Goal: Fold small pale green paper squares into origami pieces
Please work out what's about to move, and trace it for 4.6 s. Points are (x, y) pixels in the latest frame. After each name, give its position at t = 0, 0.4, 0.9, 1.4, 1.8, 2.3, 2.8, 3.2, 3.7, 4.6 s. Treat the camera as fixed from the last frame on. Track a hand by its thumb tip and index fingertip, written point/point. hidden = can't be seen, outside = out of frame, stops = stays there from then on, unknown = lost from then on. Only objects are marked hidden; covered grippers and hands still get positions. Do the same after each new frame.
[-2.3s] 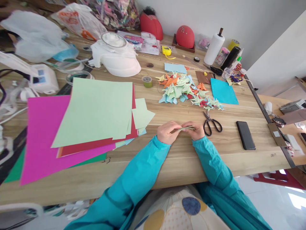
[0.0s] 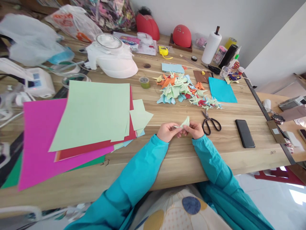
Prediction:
left hand: (184, 129)/(182, 129) (180, 124)/(179, 131) (181, 124)/(178, 132) (183, 127)/(180, 130) (183, 127)/(180, 133) (181, 125)/(179, 132) (183, 128)/(179, 132) (182, 127)/(180, 133) (183, 127)/(182, 132) (181, 125)/(180, 133)
right hand: (183, 126)/(184, 129) (181, 129)/(181, 130) (180, 131)/(181, 132) (181, 127)/(182, 132) (181, 128)/(182, 130) (180, 129)/(181, 131) (180, 128)/(182, 130) (184, 125)/(184, 131) (183, 125)/(184, 131) (182, 128)/(182, 131)

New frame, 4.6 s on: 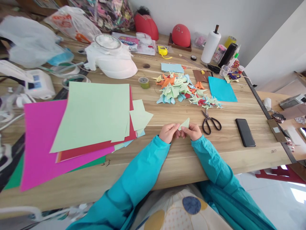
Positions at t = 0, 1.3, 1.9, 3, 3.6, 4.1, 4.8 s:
right hand: (182, 128)/(182, 131) (183, 126)/(183, 130) (182, 127)/(183, 130) (181, 127)/(183, 130) (187, 122)/(184, 128) (183, 125)/(182, 130) (181, 127)/(182, 133)

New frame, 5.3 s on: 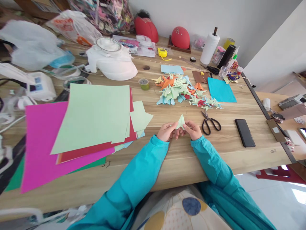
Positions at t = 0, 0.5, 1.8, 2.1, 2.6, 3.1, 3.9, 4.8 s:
pale green origami piece: (181, 122) (182, 122) (180, 127) (182, 126) (181, 127) (181, 126) (181, 126) (177, 127)
left hand: (179, 122)/(179, 130) (180, 126)/(179, 121) (182, 127)/(177, 123) (183, 128)/(177, 125) (182, 128)/(178, 126) (182, 129)/(177, 126) (182, 129)/(177, 124) (179, 125)/(176, 123)
right hand: (183, 125)/(182, 126) (184, 124)/(185, 120) (181, 127)/(186, 119) (182, 126)/(186, 118) (182, 127)/(184, 118) (182, 126)/(185, 119) (182, 125)/(186, 116) (178, 131)/(181, 131)

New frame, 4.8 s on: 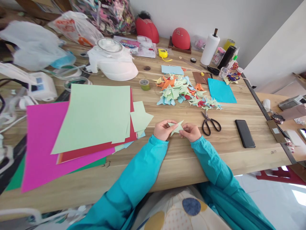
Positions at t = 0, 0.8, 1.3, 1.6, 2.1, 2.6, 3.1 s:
pale green origami piece: (177, 128) (178, 124) (177, 124) (175, 128) (176, 127) (181, 123) (175, 118)
left hand: (179, 125)/(176, 124) (180, 126)/(175, 124) (180, 125)/(176, 124) (180, 125)/(176, 127) (170, 116)/(176, 125) (181, 126)/(180, 126) (177, 121)/(175, 121)
right hand: (178, 131)/(181, 131) (175, 133)/(181, 136) (178, 129)/(178, 132) (176, 133)/(178, 136) (178, 130)/(180, 133) (179, 129)/(180, 130) (201, 125)/(201, 123)

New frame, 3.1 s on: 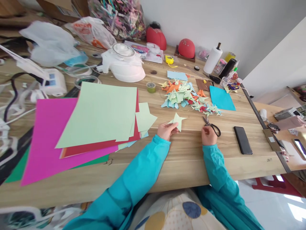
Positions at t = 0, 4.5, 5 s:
pale green origami piece: (178, 121) (183, 127) (183, 126)
left hand: (179, 123)/(178, 124) (184, 128)/(184, 129) (185, 129)/(184, 129)

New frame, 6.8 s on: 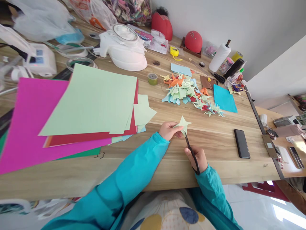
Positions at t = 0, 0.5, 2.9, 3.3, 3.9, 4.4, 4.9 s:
black-handled scissors: (189, 148) (189, 149) (188, 147) (188, 148) (189, 148) (189, 148) (198, 149)
right hand: (185, 150)/(186, 156) (183, 152)/(182, 152) (185, 148)/(184, 155) (184, 148)/(183, 154) (184, 148)/(184, 155) (183, 149)/(185, 155) (191, 147)/(196, 146)

